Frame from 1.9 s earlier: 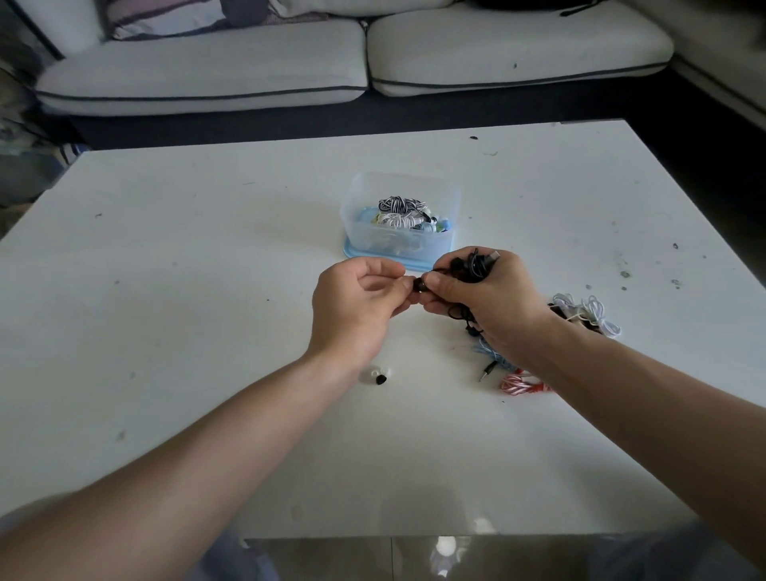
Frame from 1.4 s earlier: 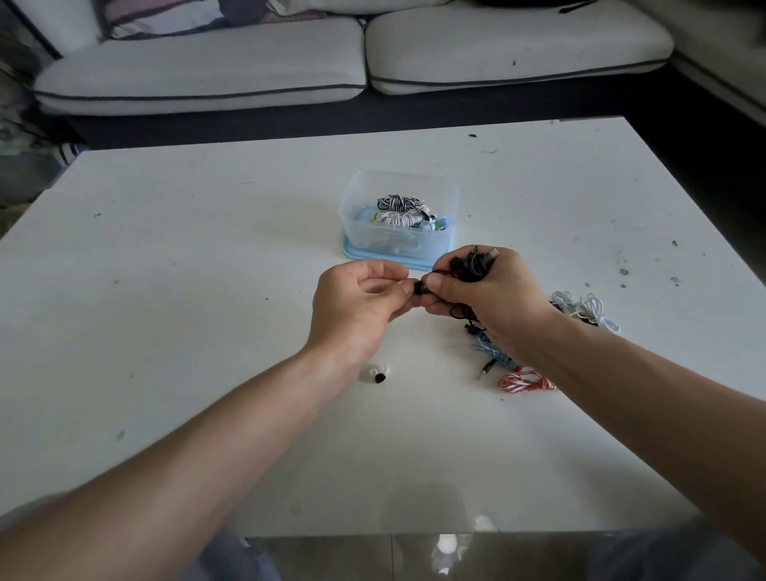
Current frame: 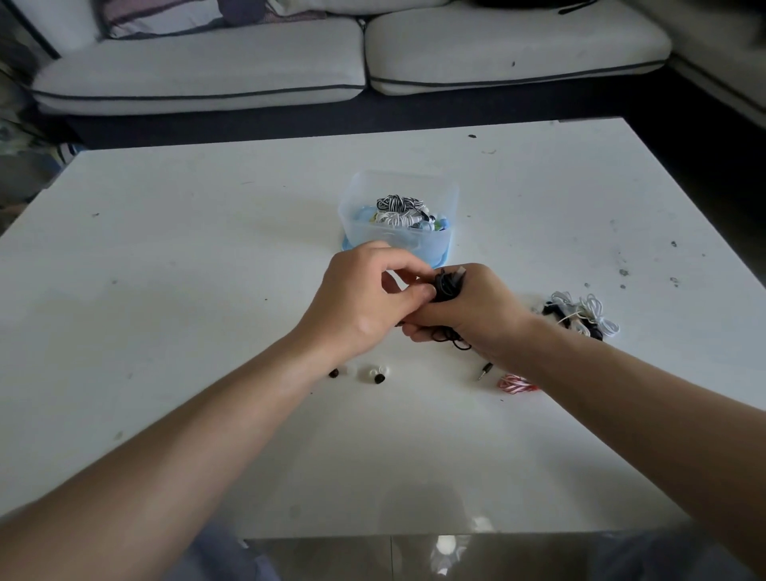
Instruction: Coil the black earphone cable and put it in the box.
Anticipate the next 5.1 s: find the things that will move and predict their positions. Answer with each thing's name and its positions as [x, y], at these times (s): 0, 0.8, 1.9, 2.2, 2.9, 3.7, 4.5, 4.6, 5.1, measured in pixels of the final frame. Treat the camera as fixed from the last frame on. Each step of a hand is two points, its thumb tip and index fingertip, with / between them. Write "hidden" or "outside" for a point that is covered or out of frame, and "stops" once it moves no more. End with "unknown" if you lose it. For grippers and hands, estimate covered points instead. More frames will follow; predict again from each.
black earphones: [448, 294] [441, 297] [455, 275] [455, 276] [454, 276] [455, 274] [454, 274] [454, 272] [457, 263]
left hand: [431, 289]/[439, 276] [411, 285]/[405, 286] [400, 274]/[406, 258] [402, 272]/[404, 257] [405, 276]/[405, 260] [409, 274]/[407, 260] stops
right hand: [405, 319]/[408, 312] [409, 309]/[399, 297] [427, 265]/[423, 267] [426, 264]/[424, 266] [426, 265]/[422, 269] [425, 262]/[423, 267] [427, 261]/[423, 266] [427, 262]/[423, 264] [431, 256]/[427, 262]

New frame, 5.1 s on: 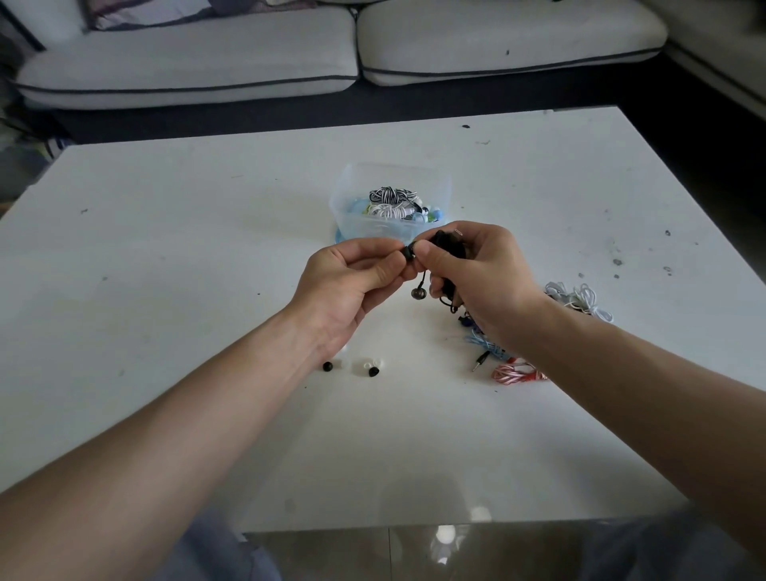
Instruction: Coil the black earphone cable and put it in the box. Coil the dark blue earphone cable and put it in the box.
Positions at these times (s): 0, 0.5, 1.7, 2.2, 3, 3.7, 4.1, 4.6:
black earphones: [449, 254] [444, 265] [446, 264] [453, 273] [427, 213] [374, 182] [353, 195] [356, 196]
left hand: [402, 260]/[400, 249] [404, 271]/[402, 260] [405, 264]/[403, 254] [416, 285]/[417, 252] [377, 232]/[375, 214] [352, 201]/[343, 171] [322, 186]/[346, 181] [452, 304]/[472, 285]
right hand: [422, 247]/[418, 254] [416, 260]/[414, 264] [418, 258]/[414, 260] [429, 236]/[419, 241] [403, 173]/[402, 180] [353, 152]/[366, 161] [385, 172]/[380, 176] [506, 267]/[483, 269]

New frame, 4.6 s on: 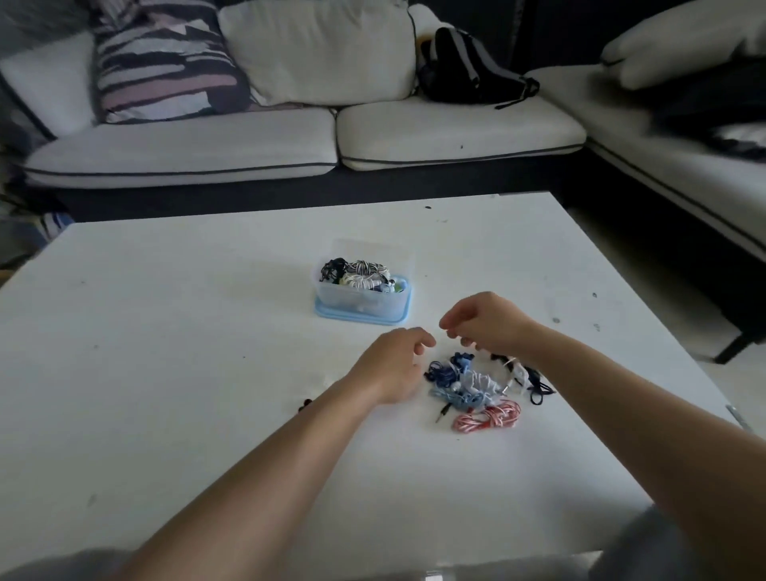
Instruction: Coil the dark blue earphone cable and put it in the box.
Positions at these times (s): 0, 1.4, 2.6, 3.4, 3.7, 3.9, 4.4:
dark blue earphones: [445, 370] [418, 315] [414, 380] [403, 388] [405, 387] [420, 381] [417, 379]
left hand: [418, 362]/[434, 344] [387, 335]/[399, 306] [386, 376]/[379, 355] [396, 353]/[377, 343] [376, 368]/[376, 363] [351, 432]/[346, 423] [346, 420]/[345, 425]
right hand: [461, 329]/[442, 331] [422, 322]/[417, 327] [406, 382]/[401, 355] [391, 338]/[387, 345] [396, 331]/[388, 335] stops

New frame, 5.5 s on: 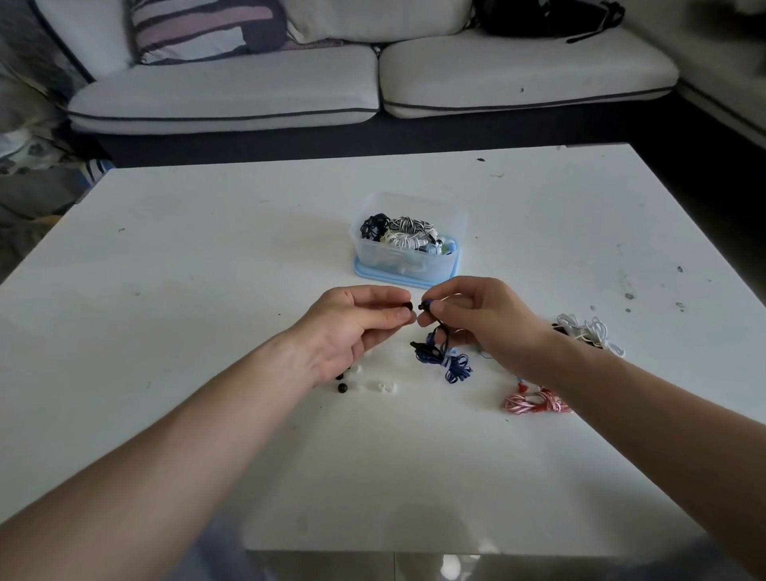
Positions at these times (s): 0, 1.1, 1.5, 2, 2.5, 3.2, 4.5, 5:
dark blue earphones: [442, 357] [448, 352] [448, 349] [450, 346] [450, 338] stops
black ear tip: [408, 307] [420, 302] [420, 301] [421, 298] [422, 295] stops
left hand: [406, 321]/[409, 299] [417, 312]/[415, 297] [415, 311]/[417, 293] [415, 309]/[419, 292] [416, 303]/[420, 288] [413, 297]/[419, 282] [419, 301]/[419, 284] [419, 304]/[424, 289]
right hand: [433, 307]/[427, 304] [431, 304]/[427, 303] [433, 301]/[429, 300] [433, 302]/[431, 299] [437, 299]/[433, 292] [436, 291]/[436, 284] [436, 297]/[431, 291] [434, 297]/[432, 291]

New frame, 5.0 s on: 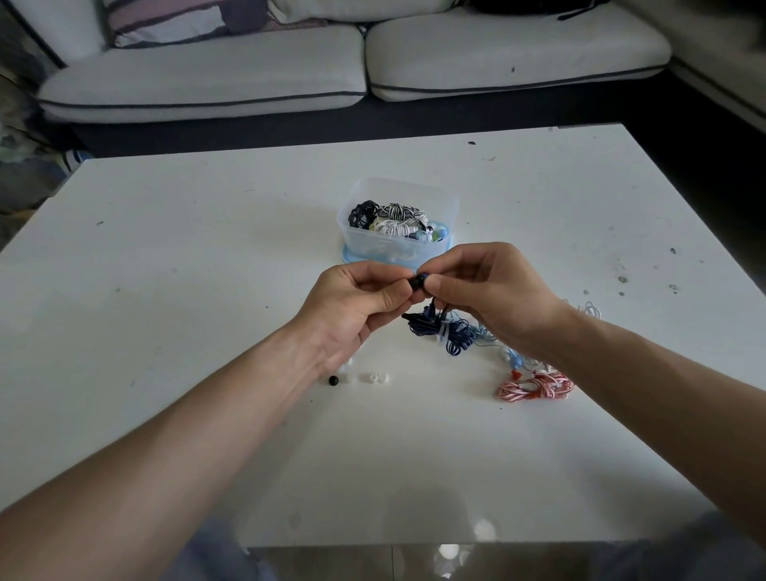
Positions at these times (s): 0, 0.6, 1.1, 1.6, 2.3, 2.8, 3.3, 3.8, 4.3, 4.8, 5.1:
black ear tip: [415, 283] [417, 285] [421, 285] [421, 282] [420, 287] [420, 283] [420, 270] [421, 278] [420, 267] [422, 275] [421, 275]
left hand: [409, 293]/[413, 277] [411, 292]/[413, 279] [412, 294]/[414, 280] [416, 290]/[416, 278] [415, 293]/[415, 284] [414, 287]/[416, 275] [411, 271]/[417, 261] [414, 280]/[416, 274] [411, 268]/[419, 260] [415, 274]/[415, 265] [412, 278]/[416, 264]
right hand: [425, 285]/[422, 280] [429, 287]/[425, 282] [431, 290]/[425, 284] [431, 285]/[428, 282] [429, 288]/[426, 285] [429, 284]/[423, 280] [432, 274]/[426, 270] [429, 282]/[427, 279] [432, 272]/[429, 268] [429, 281]/[429, 273] [433, 279]/[428, 272]

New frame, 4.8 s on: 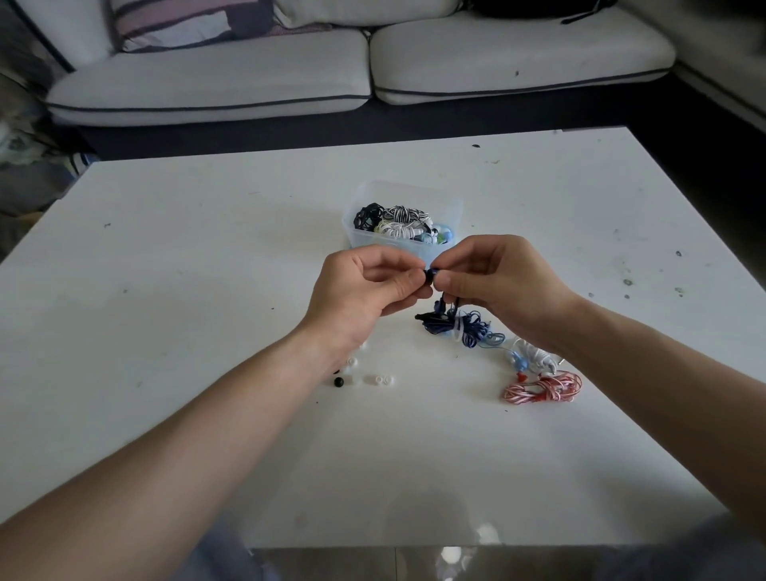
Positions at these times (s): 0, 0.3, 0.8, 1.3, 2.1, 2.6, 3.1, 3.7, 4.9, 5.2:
dark blue earphones: [455, 325] [451, 326] [454, 326] [456, 330] [434, 335] [442, 341] [449, 351] [460, 351] [444, 343] [438, 345]
black ear tip: [429, 277] [427, 277] [430, 272] [443, 251] [439, 281] hidden hidden hidden hidden hidden
black ear tip: [339, 382] [339, 382] [339, 382] [339, 382] [339, 382] [339, 382] [339, 384] [339, 385] [404, 291] [405, 294]
left hand: [421, 276]/[421, 267] [418, 280]/[423, 266] [424, 273]/[425, 267] [428, 314]/[443, 302] [407, 289]/[409, 291] [416, 291]/[420, 293] [422, 290]/[432, 293] [349, 381]/[338, 370] [399, 306]/[401, 284] [399, 305]/[403, 287]
right hand: [435, 283]/[436, 275] [440, 281]/[434, 274] [440, 278]/[433, 273] [450, 257]/[445, 258] [436, 293]/[427, 281] [435, 292]/[430, 293] [422, 279]/[432, 293] [429, 292]/[427, 306] [426, 294]/[422, 291] [425, 296]/[422, 291]

